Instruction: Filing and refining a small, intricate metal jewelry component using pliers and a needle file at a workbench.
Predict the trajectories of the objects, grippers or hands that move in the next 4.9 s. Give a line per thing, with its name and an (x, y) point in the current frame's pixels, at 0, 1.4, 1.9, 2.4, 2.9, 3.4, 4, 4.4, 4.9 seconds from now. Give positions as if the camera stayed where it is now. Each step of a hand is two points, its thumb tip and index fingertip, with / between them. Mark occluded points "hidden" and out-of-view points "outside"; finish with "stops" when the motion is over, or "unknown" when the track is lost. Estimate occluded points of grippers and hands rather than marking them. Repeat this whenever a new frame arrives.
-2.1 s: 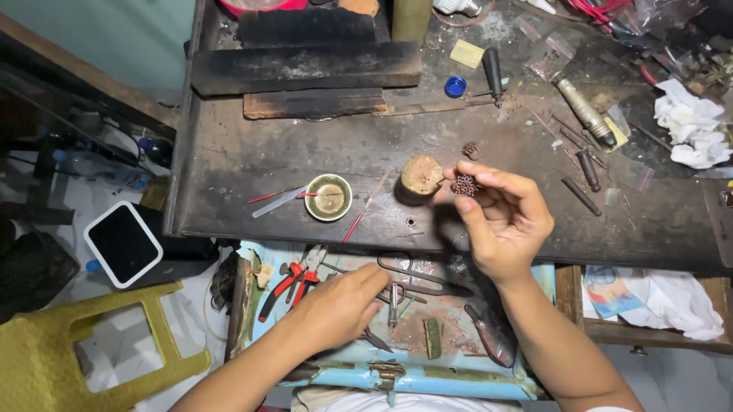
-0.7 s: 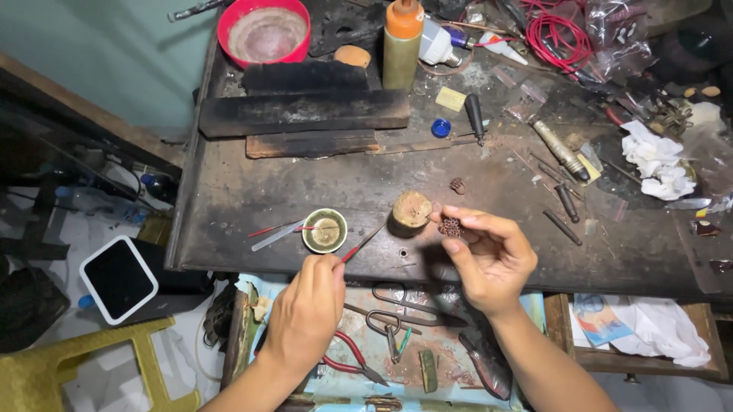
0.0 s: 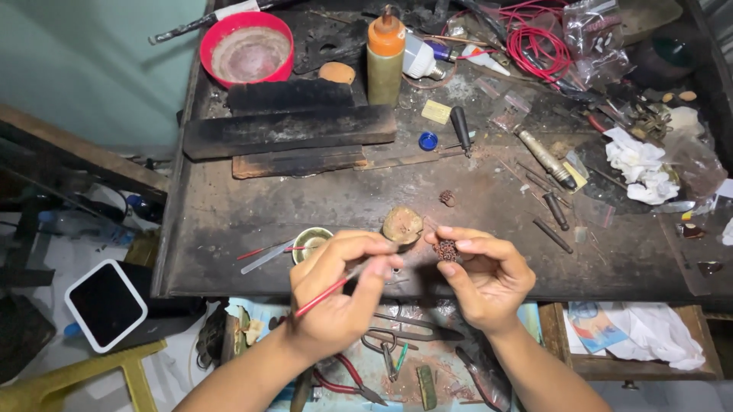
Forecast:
red-handled needle file: (346, 279) (381, 316) (381, 311) (382, 310) (378, 315) (380, 317) (377, 315) (368, 315) (376, 327)
left hand: (381, 259)/(386, 250) (411, 290)/(410, 282) (409, 283)/(409, 281) (410, 283)/(408, 278) (405, 292)/(408, 288) (407, 291)/(408, 288) (404, 287)/(404, 287) (399, 291)/(398, 288) (407, 301)/(406, 294)
right hand: (445, 264)/(460, 248) (439, 262)/(448, 247) (444, 252)/(448, 256) (444, 251)/(448, 253) (448, 261)/(448, 247) (447, 261)/(445, 248) (445, 260)/(444, 249) (438, 266)/(443, 254) (438, 269)/(457, 262)

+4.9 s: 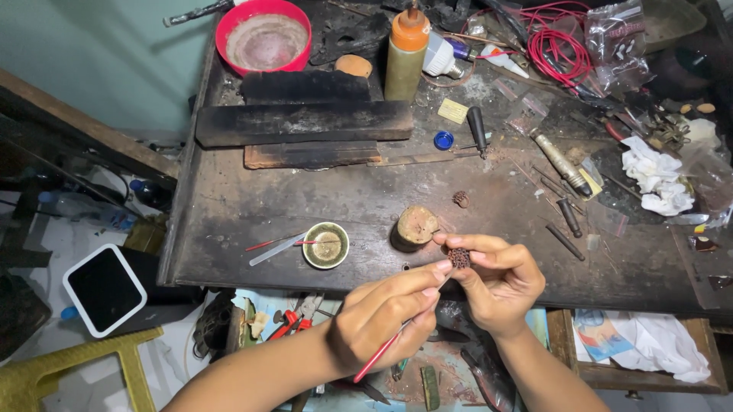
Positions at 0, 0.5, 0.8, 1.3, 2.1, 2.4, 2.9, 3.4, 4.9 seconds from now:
small copper filigree jewelry piece: (459, 257) (457, 257) (458, 260) (456, 262) (455, 263) (456, 262) (455, 262) (457, 262) (461, 243)
red-handled needle file: (402, 328) (398, 324) (398, 318) (398, 315) (383, 314) (394, 319) (394, 320) (391, 320) (434, 359)
left hand: (431, 303)/(431, 296) (425, 299)/(427, 292) (426, 292)/(427, 292) (426, 291)/(425, 290) (416, 294)/(413, 289) (424, 299)/(423, 294) (421, 299)/(422, 296) (419, 301)/(420, 296) (396, 360)/(395, 361)
right hand: (459, 272)/(478, 266) (458, 273)/(468, 256) (463, 267)/(463, 253) (464, 267)/(462, 257) (460, 272)/(464, 258) (452, 277)/(469, 261) (459, 271)/(467, 259) (460, 270)/(471, 257) (460, 252)/(472, 239)

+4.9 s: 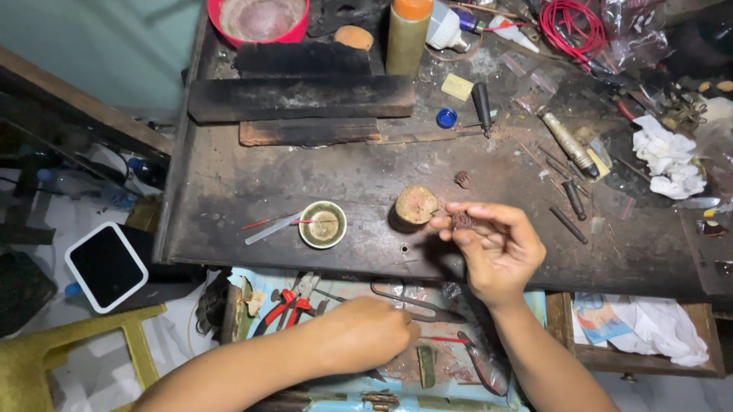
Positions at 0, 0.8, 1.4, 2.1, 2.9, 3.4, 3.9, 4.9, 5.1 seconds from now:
small copper filigree jewelry piece: (462, 221) (466, 238) (464, 231) (466, 232) (455, 232) (449, 232) stops
small pliers with thin red handles: (364, 368) (369, 368) (394, 255) (403, 257) (345, 261) (328, 265) (343, 258) stops
left hand: (393, 338)/(392, 338) (357, 367)/(365, 359) (398, 244)/(440, 220) (413, 244)/(460, 228) (397, 243)/(441, 246) (395, 244)/(428, 255) (393, 242)/(443, 237) (397, 240)/(442, 241) (396, 242)/(442, 234)
right hand: (460, 230)/(473, 217) (458, 251)/(477, 230) (458, 244)/(471, 219) (458, 241)/(475, 222) (448, 239)/(463, 224) (443, 239)/(457, 225) (446, 242)/(462, 223) (444, 236)/(458, 221) (443, 236)/(456, 221)

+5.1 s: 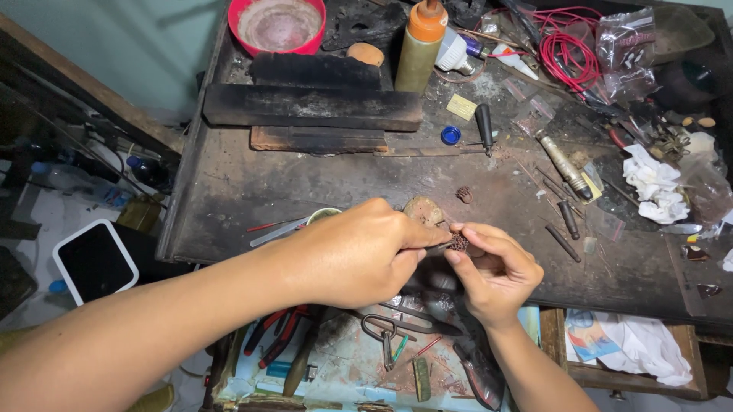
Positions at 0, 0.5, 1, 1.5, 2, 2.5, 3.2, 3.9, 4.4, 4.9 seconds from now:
small copper filigree jewelry piece: (457, 241) (457, 242) (459, 240) (457, 240) (456, 241) (454, 242) (458, 247) (438, 256) (438, 264) (442, 263)
small pliers with thin red handles: (424, 253) (421, 252) (423, 253) (423, 252) (422, 252) (419, 251) (413, 245) (403, 253) (404, 261) (402, 264)
left hand: (412, 250)/(454, 246) (408, 249)/(454, 246) (411, 249)/(452, 237) (411, 250)/(453, 237) (411, 250)/(451, 239) (406, 248)/(449, 248) (442, 245)/(443, 240) (424, 250)/(434, 247) (425, 257)/(437, 256) (429, 265)/(434, 253)
right hand: (451, 248)/(464, 235) (451, 250)/(467, 237) (453, 248)/(470, 235) (450, 247)/(468, 238) (449, 247)/(465, 237) (449, 250)/(465, 239) (455, 258)/(471, 244) (436, 265)/(451, 252) (437, 275)/(450, 254) (441, 274)/(456, 261)

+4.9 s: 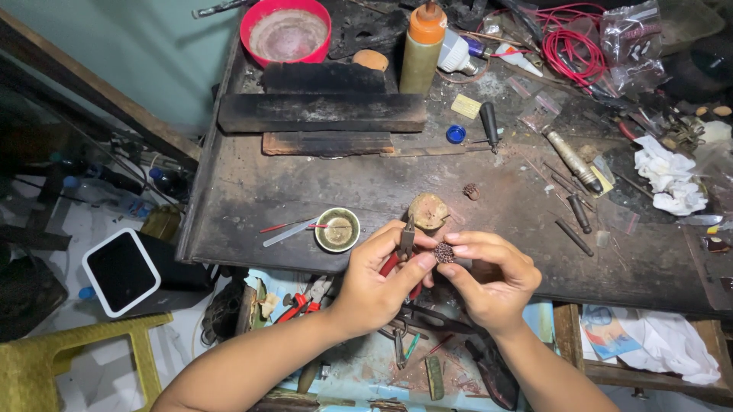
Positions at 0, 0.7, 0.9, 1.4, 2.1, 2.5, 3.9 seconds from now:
small copper filigree jewelry piece: (443, 253) (443, 256) (444, 257) (457, 227) stops
small pliers with thin red handles: (403, 254) (405, 260) (406, 261) (428, 276) (430, 277) (431, 271) (440, 248)
left hand: (429, 254)/(435, 243) (430, 259)/(436, 244) (430, 259)/(436, 247) (433, 277)/(444, 229) (435, 282)/(446, 229) (435, 274)/(460, 229) (434, 253)/(453, 230)
right hand: (442, 263)/(457, 250) (439, 268)/(461, 249) (441, 268)/(460, 249) (454, 241)/(471, 230) (458, 242)/(468, 224) (467, 239)/(478, 224) (459, 231)/(471, 224)

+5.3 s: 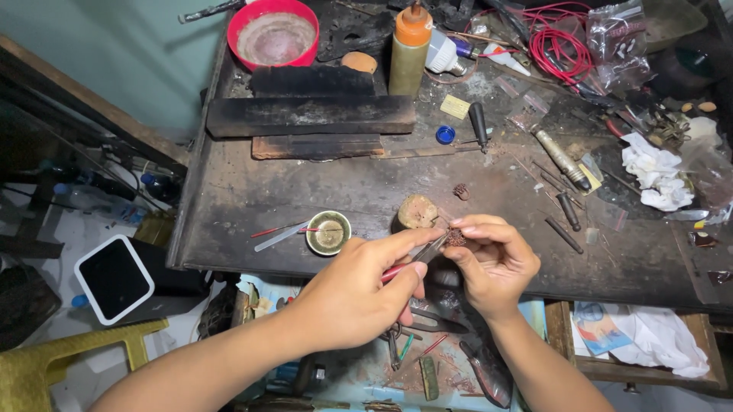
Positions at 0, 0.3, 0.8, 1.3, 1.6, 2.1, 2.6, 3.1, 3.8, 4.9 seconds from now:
small copper filigree jewelry piece: (455, 237) (454, 239) (440, 241) (444, 246) (443, 244) (448, 239) (450, 238) (448, 239) (445, 239) (452, 240)
small pliers with thin red handles: (413, 262) (413, 260) (403, 250) (404, 254) (405, 252) (402, 243) (408, 245) (409, 246) (409, 247) (408, 252)
left hand: (414, 267)/(446, 229) (418, 262)/(439, 232) (431, 249)/(431, 236) (431, 250)/(434, 240) (428, 249)/(433, 239) (409, 248)/(441, 228) (410, 247)/(437, 232) (415, 256)/(438, 237) (413, 255)/(433, 244) (413, 255)/(436, 237)

